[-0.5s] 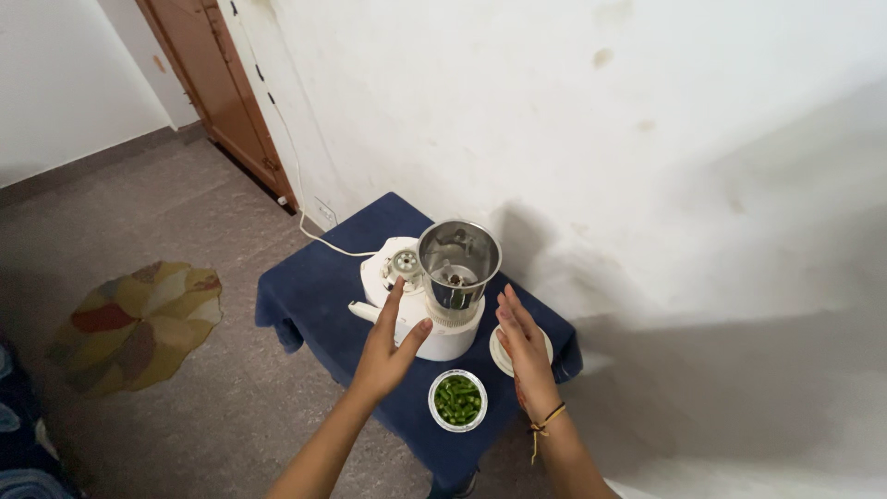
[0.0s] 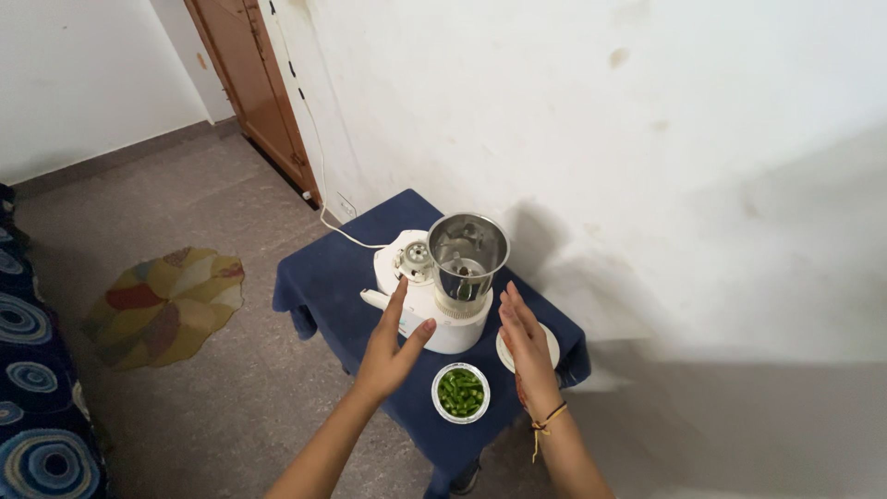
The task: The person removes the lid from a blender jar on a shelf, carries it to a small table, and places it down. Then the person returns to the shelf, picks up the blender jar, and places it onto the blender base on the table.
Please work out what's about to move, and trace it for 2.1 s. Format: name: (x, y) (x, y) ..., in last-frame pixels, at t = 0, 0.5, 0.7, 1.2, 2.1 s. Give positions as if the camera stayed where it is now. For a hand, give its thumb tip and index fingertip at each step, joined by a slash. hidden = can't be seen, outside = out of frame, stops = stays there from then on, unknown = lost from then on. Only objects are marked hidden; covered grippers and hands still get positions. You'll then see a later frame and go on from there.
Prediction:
left hand: (432, 322)/(401, 280) (433, 332)/(405, 285) (429, 338)/(405, 290) (438, 360)/(418, 304) (604, 417)/(585, 345)
right hand: (508, 310)/(512, 288) (517, 316)/(521, 293) (518, 327)/(527, 302) (534, 365)/(545, 332) (707, 454)/(727, 415)

